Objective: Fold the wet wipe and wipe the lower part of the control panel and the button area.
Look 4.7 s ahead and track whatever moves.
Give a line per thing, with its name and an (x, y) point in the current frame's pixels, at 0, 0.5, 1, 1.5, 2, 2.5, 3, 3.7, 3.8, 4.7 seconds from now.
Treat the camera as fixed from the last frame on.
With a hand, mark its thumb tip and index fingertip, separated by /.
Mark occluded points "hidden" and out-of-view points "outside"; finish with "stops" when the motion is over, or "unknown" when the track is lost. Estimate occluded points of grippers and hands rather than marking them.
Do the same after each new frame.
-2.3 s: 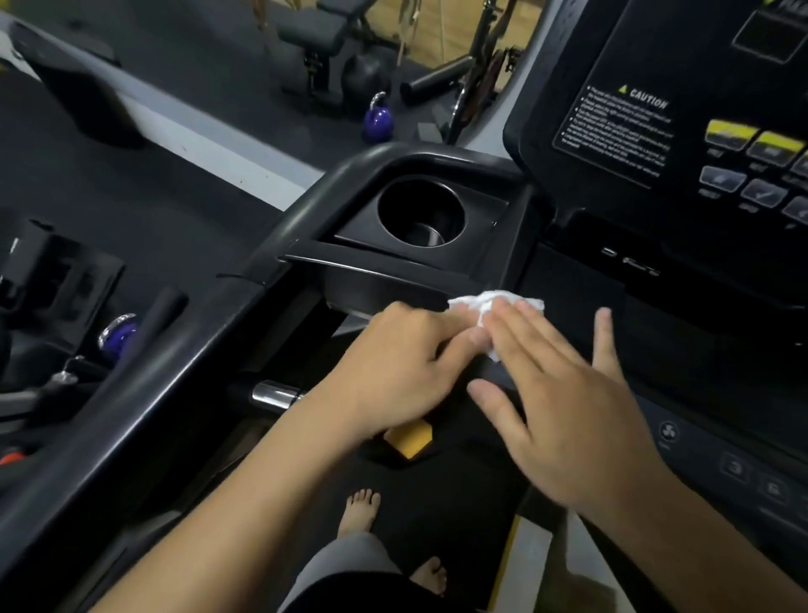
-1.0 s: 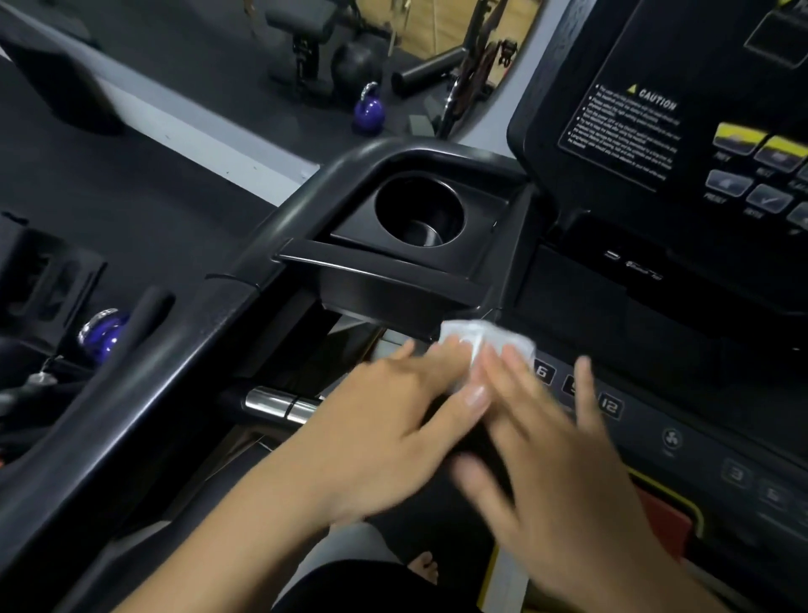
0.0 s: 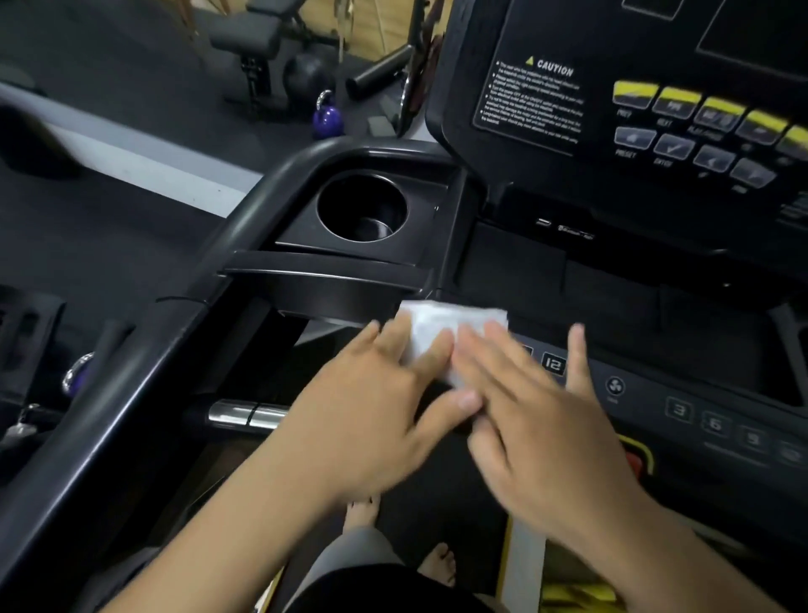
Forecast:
white wet wipe: (451, 329) (465, 308) (469, 347) (488, 354) (508, 379) (575, 333) (621, 341) (653, 371) (651, 367) (738, 441)
left hand: (471, 394)/(452, 329) (505, 390)/(477, 299) (501, 423)/(451, 353) (500, 472)/(470, 379) (504, 464)/(479, 397) (577, 426)/(566, 360) (619, 447)/(611, 366) (604, 450)/(642, 384) (604, 464)/(638, 390) (693, 596)/(713, 470)
right hand: (478, 415)/(454, 348) (488, 396)/(472, 326) (492, 463)/(479, 375) (520, 489)/(505, 400) (562, 477)/(534, 410) (612, 419)/(589, 368) (640, 442)/(624, 375) (700, 472)/(681, 399) (679, 462)/(666, 394) (790, 571)/(759, 476)

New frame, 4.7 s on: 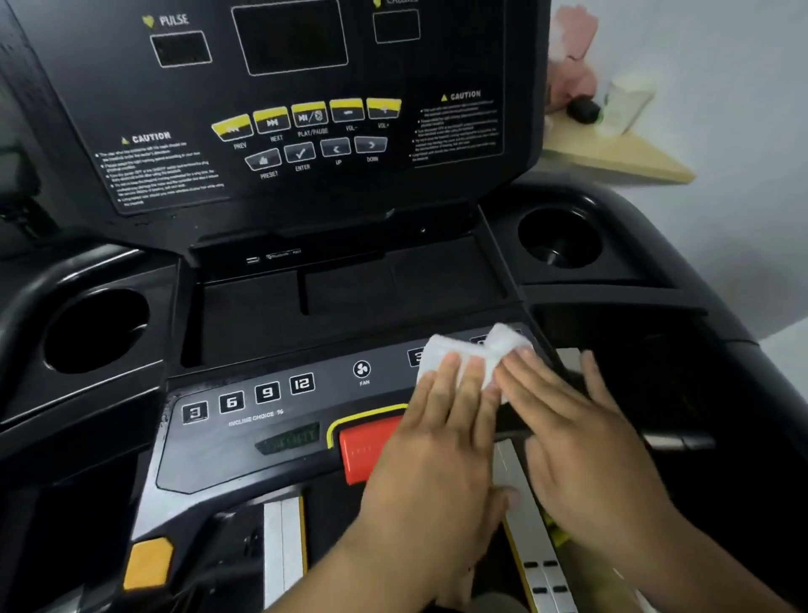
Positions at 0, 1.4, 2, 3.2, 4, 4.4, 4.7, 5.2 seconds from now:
white wet wipe: (477, 351) (375, 362) (307, 364) (117, 424) (133, 452) (170, 428) (163, 402) (239, 430)
left hand: (505, 496)/(474, 385) (416, 483)/(382, 393) (350, 467)/(327, 386) (132, 476)/(131, 446) (180, 507)/(172, 459) (212, 520)/(209, 467) (216, 497)/(194, 450) (266, 515)/(268, 466)
right hand: (538, 433)/(503, 369) (384, 405)/(392, 354) (298, 421)/(321, 366) (112, 437)/(163, 414) (148, 458)/(164, 434) (189, 482)/(211, 427) (178, 431)/(199, 388) (237, 495)/(265, 431)

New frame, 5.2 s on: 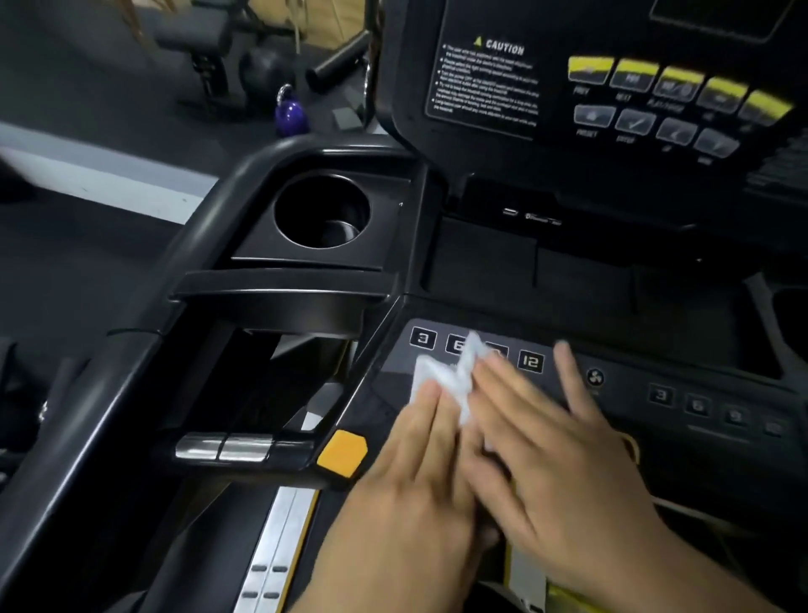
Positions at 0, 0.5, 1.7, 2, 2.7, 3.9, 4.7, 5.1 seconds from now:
white wet wipe: (452, 374) (497, 411) (606, 398) (628, 372) (673, 389) (775, 405) (780, 412) outside
left hand: (456, 467)/(450, 417) (489, 503)/(478, 413) (611, 519)/(598, 414) (624, 508)/(621, 384) (654, 472)/(652, 402) (719, 508)/(752, 412) (690, 500)/(763, 428) (772, 573)/outside
right hand: (464, 442)/(473, 387) (524, 488)/(521, 421) (628, 492)/(611, 430) (635, 464)/(634, 402) (686, 457)/(681, 399) (764, 494)/(759, 430) (704, 508)/(767, 448) (761, 603)/(750, 526)

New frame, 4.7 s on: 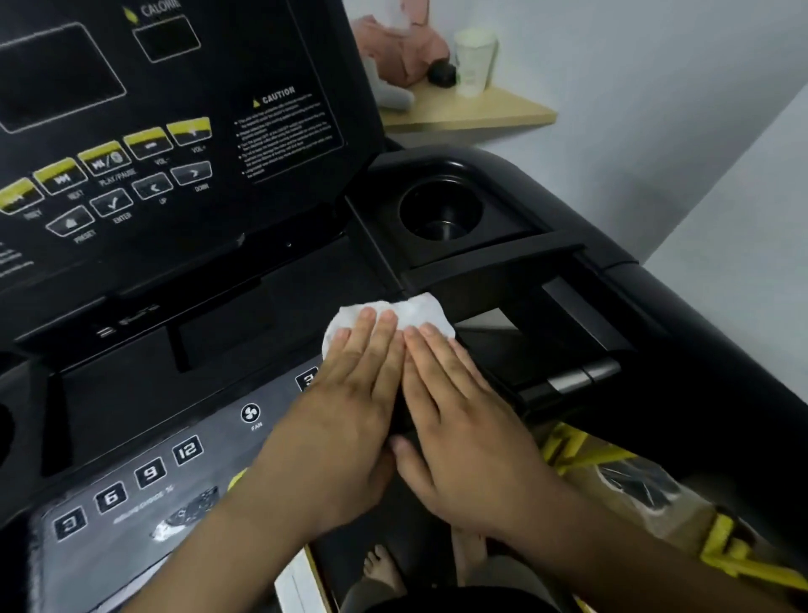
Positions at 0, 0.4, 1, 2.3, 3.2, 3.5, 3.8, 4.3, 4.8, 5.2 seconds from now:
white wet wipe: (394, 319) (436, 332) (438, 372) (305, 355) (78, 571) (202, 448) (353, 350) (218, 406) (95, 549) (361, 362)
left hand: (386, 434)/(396, 337) (451, 441)/(472, 345) (441, 462)/(462, 392) (329, 464)/(303, 376) outside/(78, 601) (270, 556)/(207, 472) (394, 459)/(357, 358) (259, 524)/(222, 425) outside/(117, 574) (394, 463)/(359, 376)
right hand: (397, 432)/(412, 346) (467, 464)/(451, 403) (455, 450)/(466, 370) (313, 450)/(323, 360) outside/(102, 574) (248, 560)/(229, 461) (385, 449)/(381, 363) (243, 511)/(243, 413) outside/(115, 560) (402, 461)/(383, 375)

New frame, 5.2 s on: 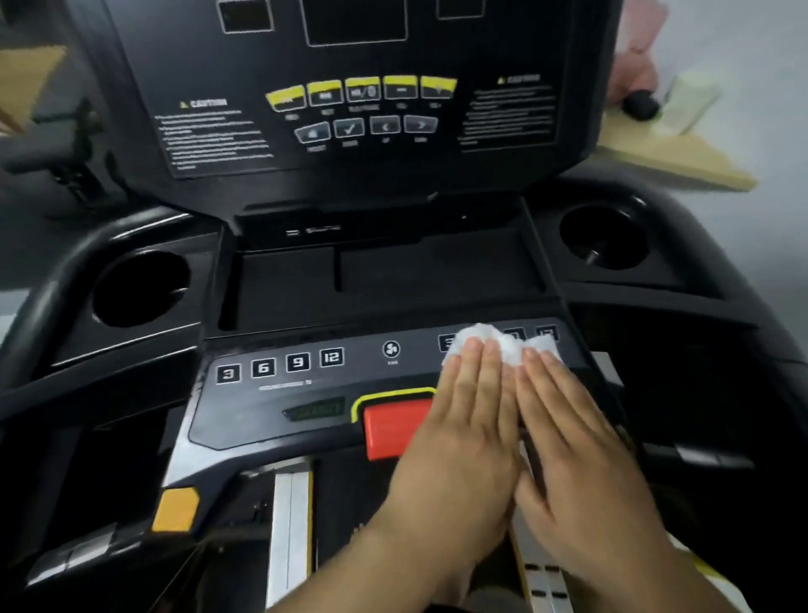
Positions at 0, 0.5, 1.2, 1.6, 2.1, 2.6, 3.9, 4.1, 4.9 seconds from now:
white wet wipe: (501, 346) (513, 377) (526, 395) (563, 315) (550, 342) (402, 334) (475, 319) (564, 325) (245, 366)
left hand: (500, 450)/(498, 358) (499, 459)/(495, 400) (512, 463)/(498, 409) (552, 420)/(562, 330) (520, 440)/(528, 363) (433, 455)/(383, 363) (485, 451)/(475, 324) (565, 450)/(568, 330) (263, 471)/(242, 369)
right hand: (509, 452)/(514, 367) (520, 484)/(523, 393) (540, 490)/(533, 418) (546, 417)/(599, 308) (540, 463)/(558, 369) (394, 437)/(406, 332) (489, 400)/(496, 339) (562, 412)/(574, 351) (249, 451)/(254, 370)

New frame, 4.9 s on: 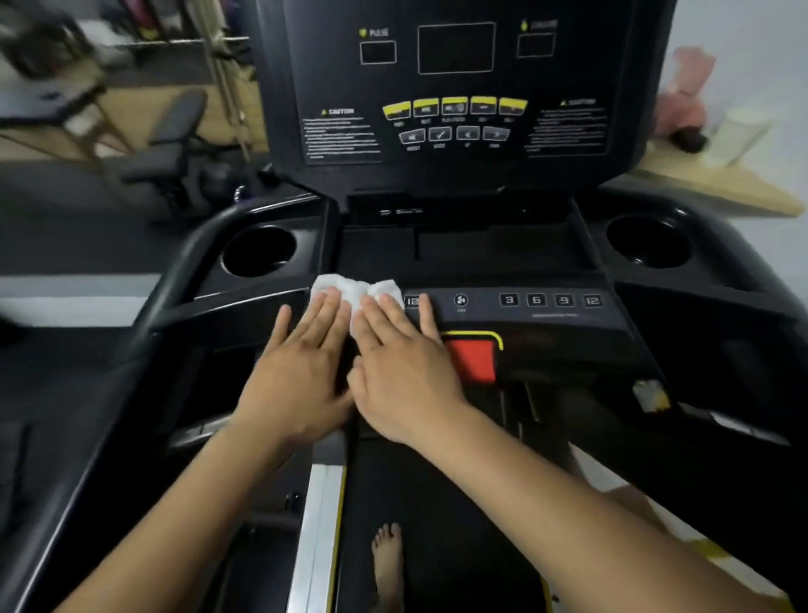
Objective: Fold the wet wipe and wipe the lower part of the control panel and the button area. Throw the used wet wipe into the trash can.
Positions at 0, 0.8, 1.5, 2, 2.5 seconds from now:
white wet wipe: (355, 292) (416, 358) hidden hidden hidden
left hand: (363, 367)/(347, 299) (384, 366)/(387, 367) outside unknown
right hand: (351, 355)/(357, 300) (445, 363)/(420, 349) unknown

